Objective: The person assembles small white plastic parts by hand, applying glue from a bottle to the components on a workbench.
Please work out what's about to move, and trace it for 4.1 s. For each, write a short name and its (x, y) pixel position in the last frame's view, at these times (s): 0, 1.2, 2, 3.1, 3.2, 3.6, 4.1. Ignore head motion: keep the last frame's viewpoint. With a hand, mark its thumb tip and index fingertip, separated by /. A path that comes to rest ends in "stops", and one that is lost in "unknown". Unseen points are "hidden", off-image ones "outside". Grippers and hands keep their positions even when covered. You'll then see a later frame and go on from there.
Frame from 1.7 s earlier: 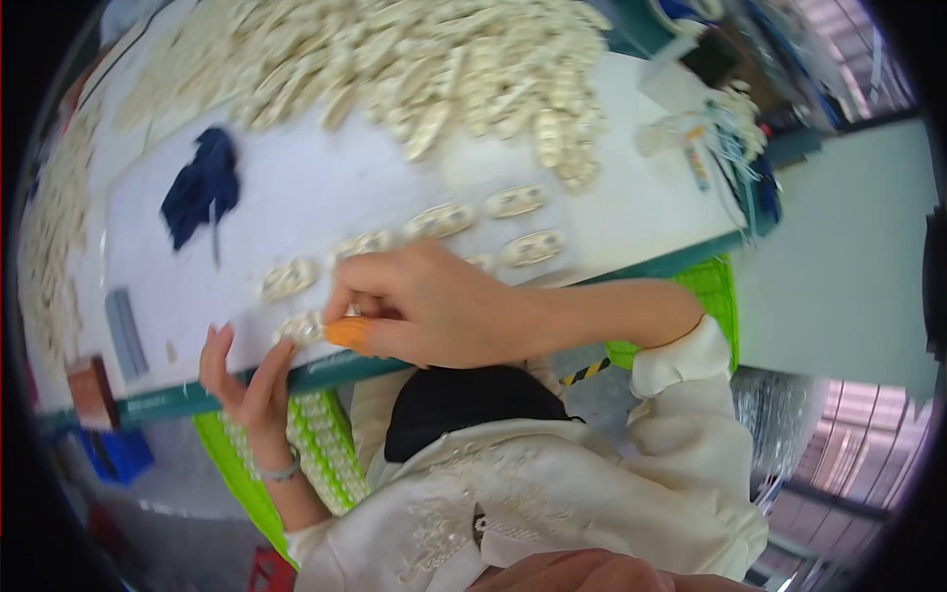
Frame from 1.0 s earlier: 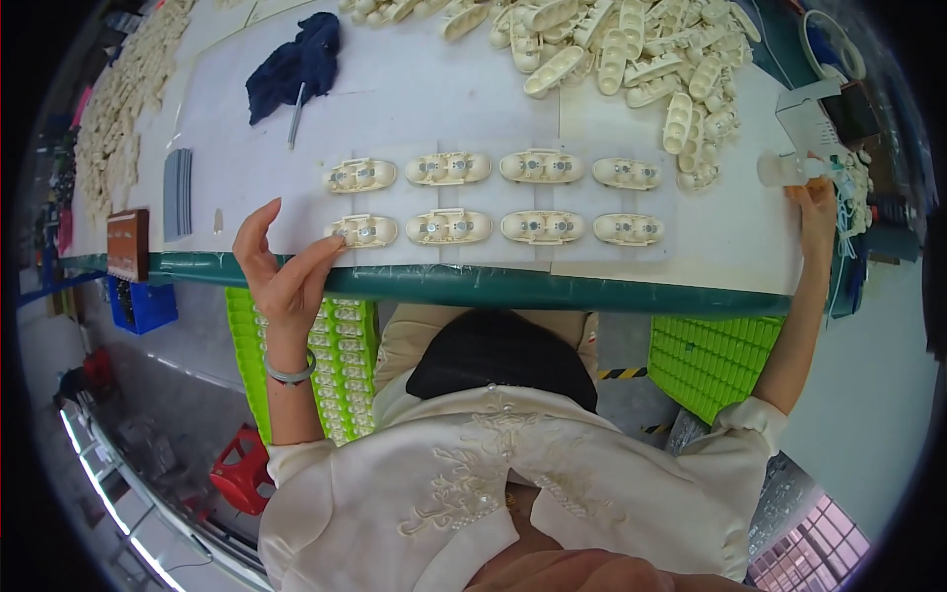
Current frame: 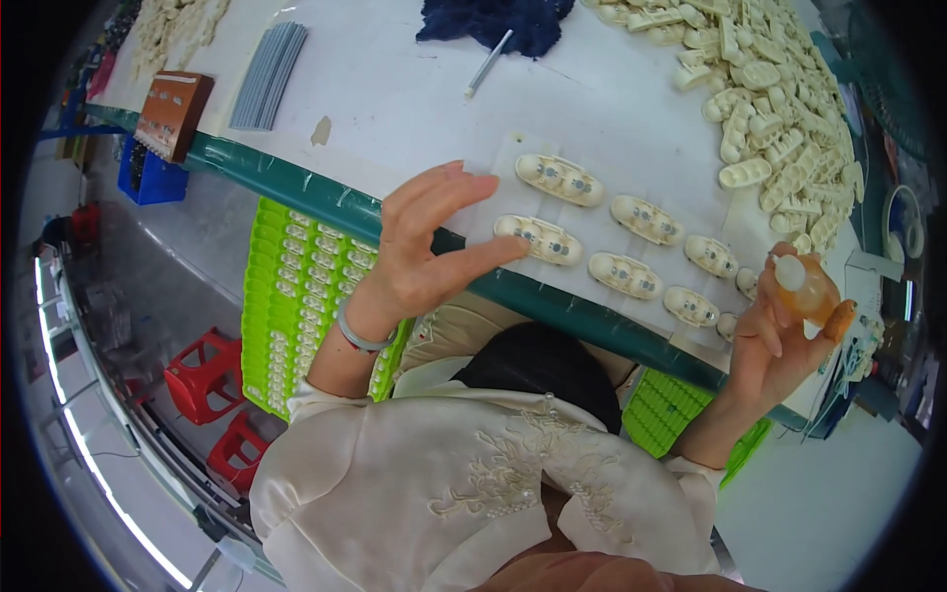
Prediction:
amber glue squeeze bottle: (805, 290) (642, 247) (658, 277) (644, 297) (656, 302) (649, 300) (688, 331)
left hand: (496, 246)/(513, 242) (508, 267)/(523, 254) (437, 215)/(443, 213) (441, 230)/(432, 251) (441, 230)/(429, 250) (441, 229)/(430, 248) (429, 221)/(420, 245)
right hand: (845, 311)/(815, 250) (601, 264)/(669, 210) (619, 286)/(690, 242) (602, 305)/(667, 270) (604, 308)/(676, 275) (604, 307)/(673, 274) (636, 337)/(713, 315)

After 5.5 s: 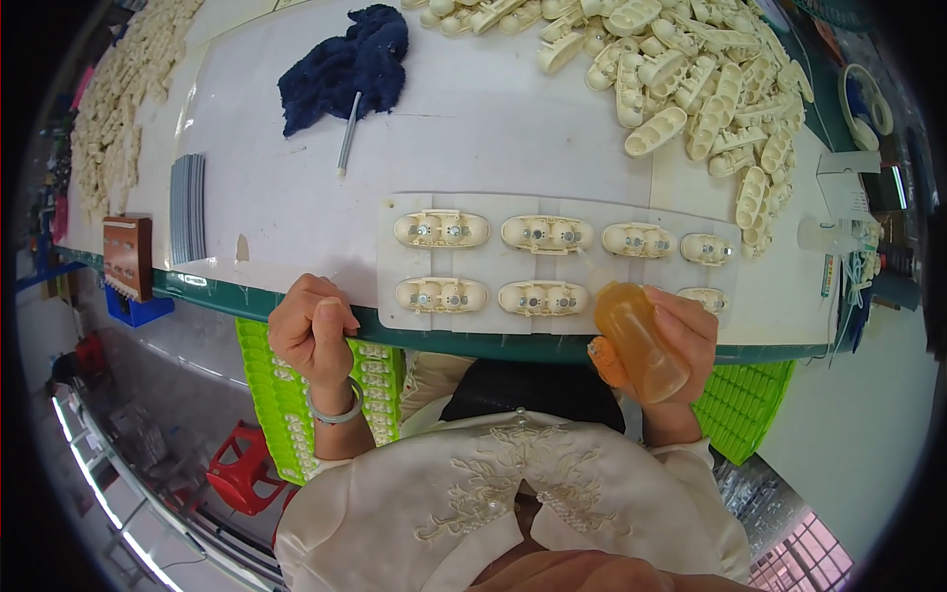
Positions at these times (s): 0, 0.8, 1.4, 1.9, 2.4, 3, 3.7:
amber glue squeeze bottle: (639, 340) (692, 346) (677, 335) (686, 333) (704, 338) (703, 331) (732, 338)
left hand: (327, 296)/(343, 322) (324, 289)/(339, 319) (323, 280)/(337, 312) (325, 276)/(338, 310) (319, 275)/(335, 307) (314, 274)/(332, 310) (312, 267)/(330, 306)
right hand: (590, 350)/(662, 316) (634, 357)/(710, 328) (626, 344)/(698, 310) (637, 344)/(706, 307) (660, 342)/(723, 314) (663, 335)/(726, 311) (694, 339)/(750, 321)

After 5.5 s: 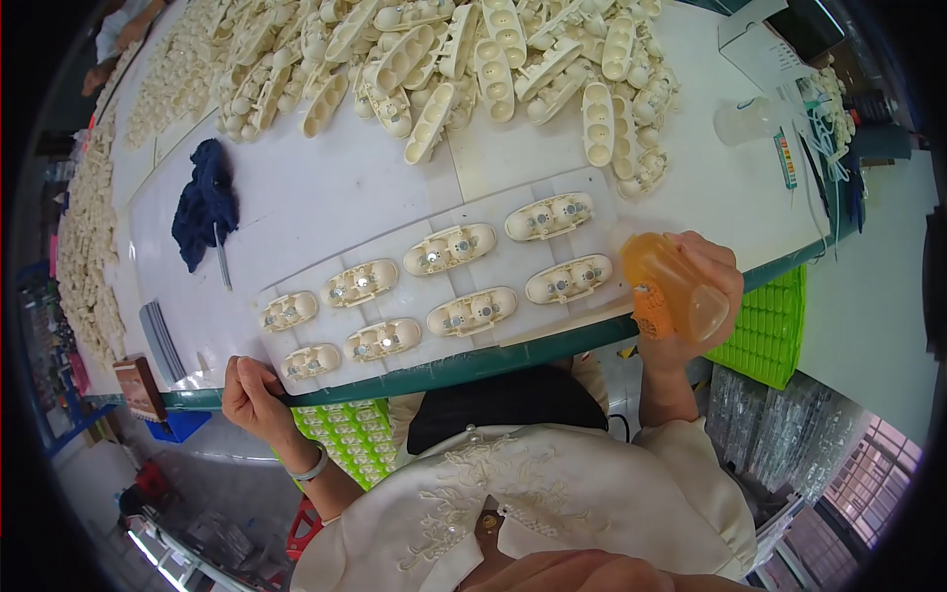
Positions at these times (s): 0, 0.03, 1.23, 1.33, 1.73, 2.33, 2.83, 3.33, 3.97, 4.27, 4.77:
amber glue squeeze bottle: (673, 284) (672, 286) (395, 399) (404, 395) (406, 403) (431, 408) (431, 407) (481, 413) (490, 384) (500, 391) (527, 389)
left hand: (239, 359)/(264, 385) (239, 359)/(265, 386) (264, 366)/(279, 392) (263, 367)/(279, 393) (258, 369)/(279, 393) (253, 371)/(276, 393) (251, 370)/(276, 393) stops
right hand: (636, 285)/(689, 253) (635, 286)/(688, 253) (396, 409)/(378, 381) (399, 408)/(387, 377) (406, 409)/(392, 386) (425, 418)/(424, 392) (430, 409)/(424, 396) (482, 421)/(488, 402) (467, 402)/(486, 361) (479, 408)/(501, 366) (519, 401)/(534, 369)

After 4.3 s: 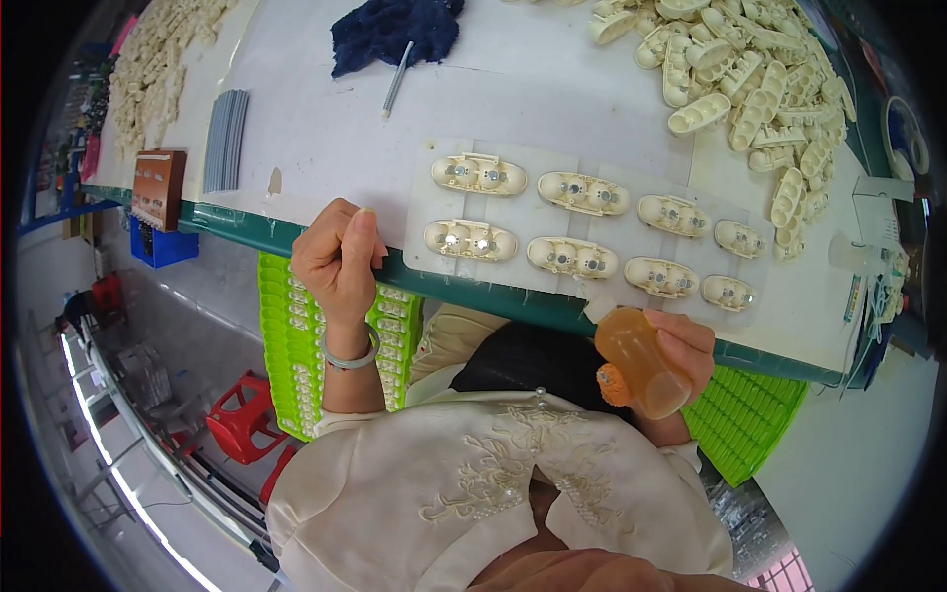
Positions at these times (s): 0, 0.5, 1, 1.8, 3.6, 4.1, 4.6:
amber glue squeeze bottle: (641, 360) (660, 367) (662, 368) (685, 378) (698, 383) (701, 384) (723, 385)
left hand: (364, 210)/(367, 252) (360, 207)/(364, 252) (360, 206)/(364, 251) (357, 201)/(364, 246) (350, 194)/(359, 239) (352, 192)/(362, 237) (347, 186)/(361, 235)
right hand: (602, 368)/(661, 337) (644, 376)/(678, 352) (642, 375)/(677, 353) (680, 379)/(703, 365) (688, 383)/(714, 371) (694, 385)/(718, 371) (716, 384)/(743, 373)

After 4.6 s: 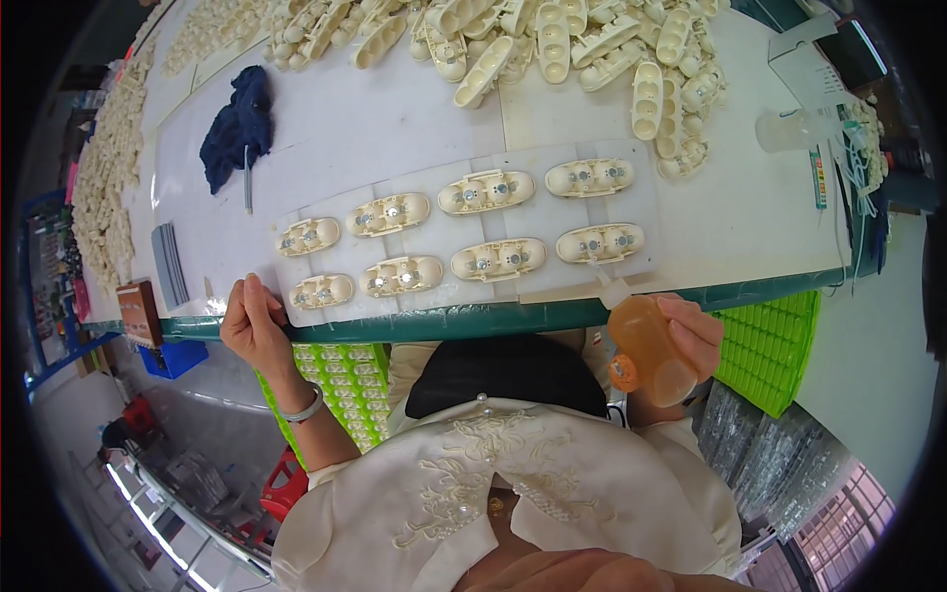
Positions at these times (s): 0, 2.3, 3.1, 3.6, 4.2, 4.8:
amber glue squeeze bottle: (650, 346) (650, 337) (657, 317) (666, 320) (713, 307) (799, 125)
left hand: (245, 279)/(271, 310) (242, 274)/(266, 308) (243, 273)/(267, 307) (244, 271)/(268, 307) (244, 270)/(267, 305) (244, 282)/(251, 288)
right hand: (641, 347)/(671, 326) (634, 340)/(668, 329) (664, 324)/(661, 299) (681, 321)/(667, 298) (709, 316)/(728, 278) (804, 142)/(825, 116)

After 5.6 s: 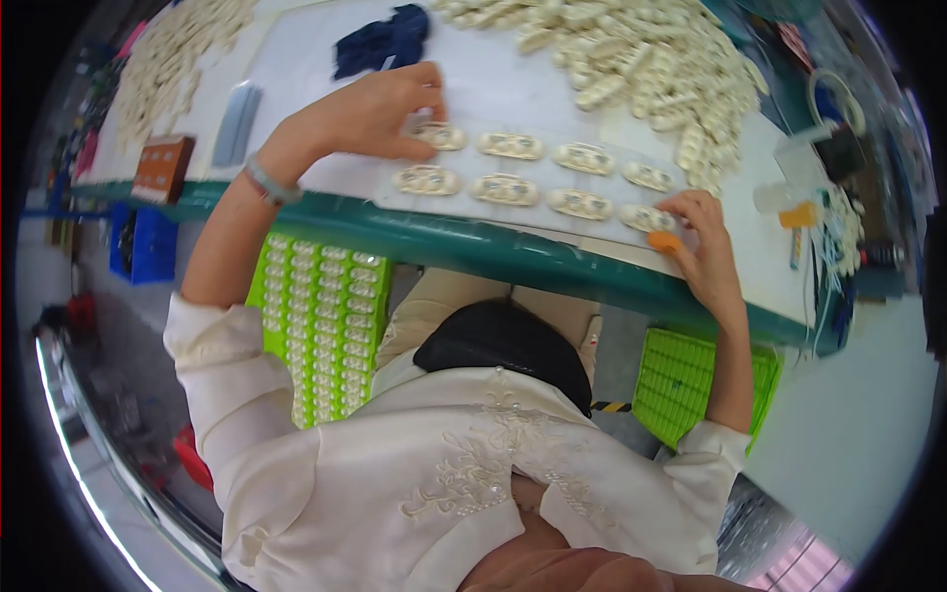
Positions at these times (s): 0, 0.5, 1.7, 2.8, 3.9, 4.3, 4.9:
cream oval plastic part: (436, 136) (274, 126) (286, 361) hidden hidden hidden hidden
cream oval plastic part: (648, 219) (555, 304) hidden hidden hidden hidden hidden
cream oval plastic part: (425, 181) (425, 181) hidden (380, 151) (272, 441) (266, 428) hidden
cream oval plastic part: (648, 176) (648, 176) hidden (701, 152) hidden hidden hidden
left hand: (422, 150)/(429, 121) (272, 184)/(267, 145) (294, 363)/(278, 371) (383, 173)/(379, 144) (281, 444)/(282, 447) (268, 425)/(269, 435) (446, 150)/(442, 114)
right hand: (667, 244)/(669, 211) (572, 306)/(581, 274) (333, 346)/(340, 327) (714, 169)/(712, 135) (296, 366)/(299, 343) (376, 312)/(367, 305) (637, 174)/(631, 133)

